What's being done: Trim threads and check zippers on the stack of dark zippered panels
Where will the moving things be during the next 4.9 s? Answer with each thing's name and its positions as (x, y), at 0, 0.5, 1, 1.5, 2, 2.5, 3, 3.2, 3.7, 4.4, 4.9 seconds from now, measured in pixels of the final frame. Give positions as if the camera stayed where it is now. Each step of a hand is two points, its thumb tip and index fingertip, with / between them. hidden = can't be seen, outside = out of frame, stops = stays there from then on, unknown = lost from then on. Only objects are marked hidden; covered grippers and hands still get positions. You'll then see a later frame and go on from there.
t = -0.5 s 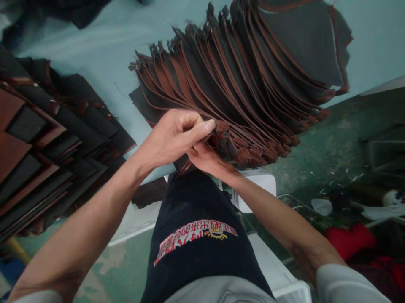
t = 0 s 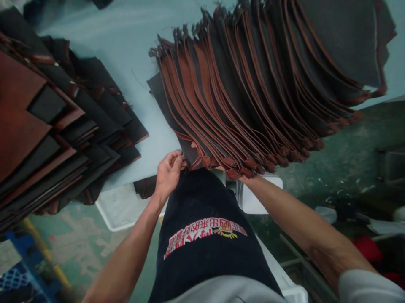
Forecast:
pink thread snips: hidden (216, 148) (221, 148) (225, 147) (223, 146) (224, 144) (226, 138) (227, 139) (232, 143) (228, 143) (229, 140)
dark zippered panel with brown backing: (177, 130) (180, 135) (183, 131) (185, 131) (187, 129) (188, 127) (187, 122) stops
left hand: (186, 155)/(183, 157) (194, 143)/(189, 155) (182, 122)/(185, 141) (191, 144)/(194, 139) (196, 143)/(197, 137) (198, 146)/(200, 144) (202, 144)/(208, 146) (201, 145)/(204, 150) (209, 154)/(208, 151) (207, 154)/(207, 151) (212, 153)/(208, 151)

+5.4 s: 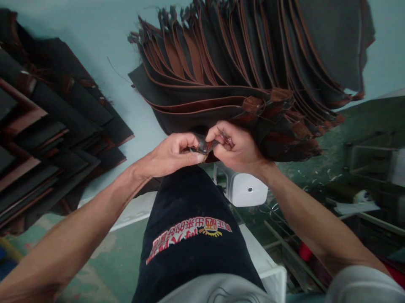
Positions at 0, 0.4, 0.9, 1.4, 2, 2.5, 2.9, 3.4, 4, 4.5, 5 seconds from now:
fanned stack of dark zippered panels: (250, 67) (250, 67) (250, 67) (250, 67) (250, 67) (250, 67) (250, 67) (250, 67) (252, 99) (268, 92) (255, 104)
dark zippered panel with brown backing: (180, 126) (180, 127) (180, 127) (180, 124) (187, 118) (185, 134) (189, 133) (179, 138) hidden hidden hidden
left hand: (211, 163)/(200, 157) (213, 153)/(198, 156) (213, 145)/(199, 157) (220, 138)/(200, 150) (211, 125)/(207, 144) (219, 149)/(203, 155) (221, 154)/(204, 158) (204, 165)/(203, 179) (159, 134)/(164, 140) (135, 79)/(143, 74) unknown
right hand: (216, 148)/(208, 145) (213, 147)/(207, 143) (213, 146)/(209, 140) (197, 151)/(212, 133) (213, 132)/(211, 133) (210, 138)/(205, 136) (203, 142)/(206, 143) (201, 130)/(209, 145) (198, 160)/(198, 180) (283, 104)/(266, 126) (239, 119)/(237, 131)

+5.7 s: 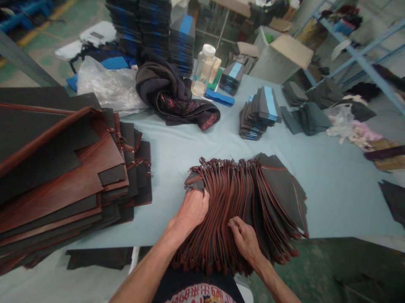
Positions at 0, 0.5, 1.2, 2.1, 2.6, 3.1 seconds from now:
pink thread snips: hidden hidden (208, 170) (218, 165) (230, 169) hidden
fanned stack of dark zippered panels: (240, 212) (241, 210) (243, 221) (244, 216) (241, 213) (237, 207)
left hand: (206, 190)/(212, 193) (196, 181)/(194, 168) (213, 202)/(212, 180) (189, 180)/(197, 179) (184, 179)/(178, 174) (191, 167)/(195, 169)
right hand: (231, 220)/(230, 229) (230, 223)/(231, 233) (204, 177)/(200, 175) (215, 170)/(218, 173) (223, 168)/(223, 172) (226, 147)/(219, 151)

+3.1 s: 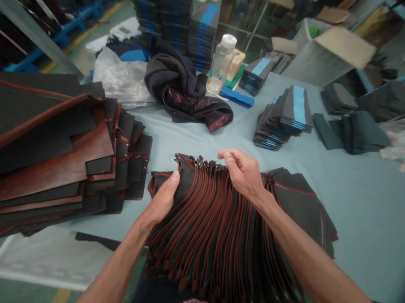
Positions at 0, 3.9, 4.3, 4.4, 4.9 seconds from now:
pink thread snips: hidden (326, 196) (296, 164) (292, 158) (298, 160)
fanned stack of dark zippered panels: (231, 226) (259, 228) stops
right hand: (222, 154)/(215, 157) (328, 191)/(321, 194) (300, 164)/(295, 160) (298, 161)/(292, 156) (300, 161)/(295, 157)

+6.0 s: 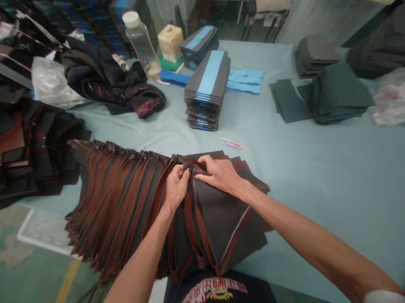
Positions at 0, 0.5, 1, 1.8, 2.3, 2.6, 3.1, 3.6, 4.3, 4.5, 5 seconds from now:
dark zippered panel with brown trim: (220, 210) (235, 229) (231, 215) (227, 224) (236, 218) (231, 217) (227, 219) (229, 220) (224, 216) (224, 217) (233, 218)
left hand: (189, 168)/(189, 170) (216, 215)/(216, 206) (210, 212)/(217, 206) (200, 235)/(206, 241) (221, 255)/(220, 232) (213, 241)/(223, 239) (222, 240)/(226, 245) (221, 237)/(226, 241) (211, 231)/(216, 239) (227, 240)/(210, 240) (239, 254)/(219, 236)
right hand: (197, 177)/(200, 166) (231, 213)/(238, 213) (235, 205)/(237, 200) (222, 247)/(216, 250) (239, 249)/(235, 257) (228, 244)/(236, 257) (230, 237)/(237, 244) (230, 237)/(238, 246) (227, 232)/(227, 239) (226, 240)/(231, 253) (221, 238)/(238, 257)

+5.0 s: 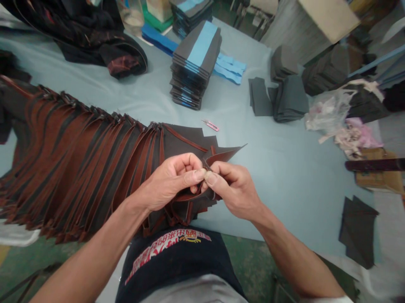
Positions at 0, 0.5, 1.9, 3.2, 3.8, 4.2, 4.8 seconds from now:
dark zippered panel with brown trim: (206, 178) (197, 173) (197, 170) (200, 169) (203, 170) (202, 173) (204, 175)
left hand: (215, 174)/(197, 177) (198, 166)/(191, 172) (200, 183)/(200, 167) (190, 154)/(196, 151) (199, 168)/(203, 162) (200, 165)/(202, 168) (199, 167)/(203, 172)
right hand: (200, 174)/(210, 191) (199, 166)/(205, 184) (214, 142)/(216, 141) (212, 145)/(204, 151) (205, 163)/(204, 167) (206, 162)/(204, 168) (207, 165)/(204, 171)

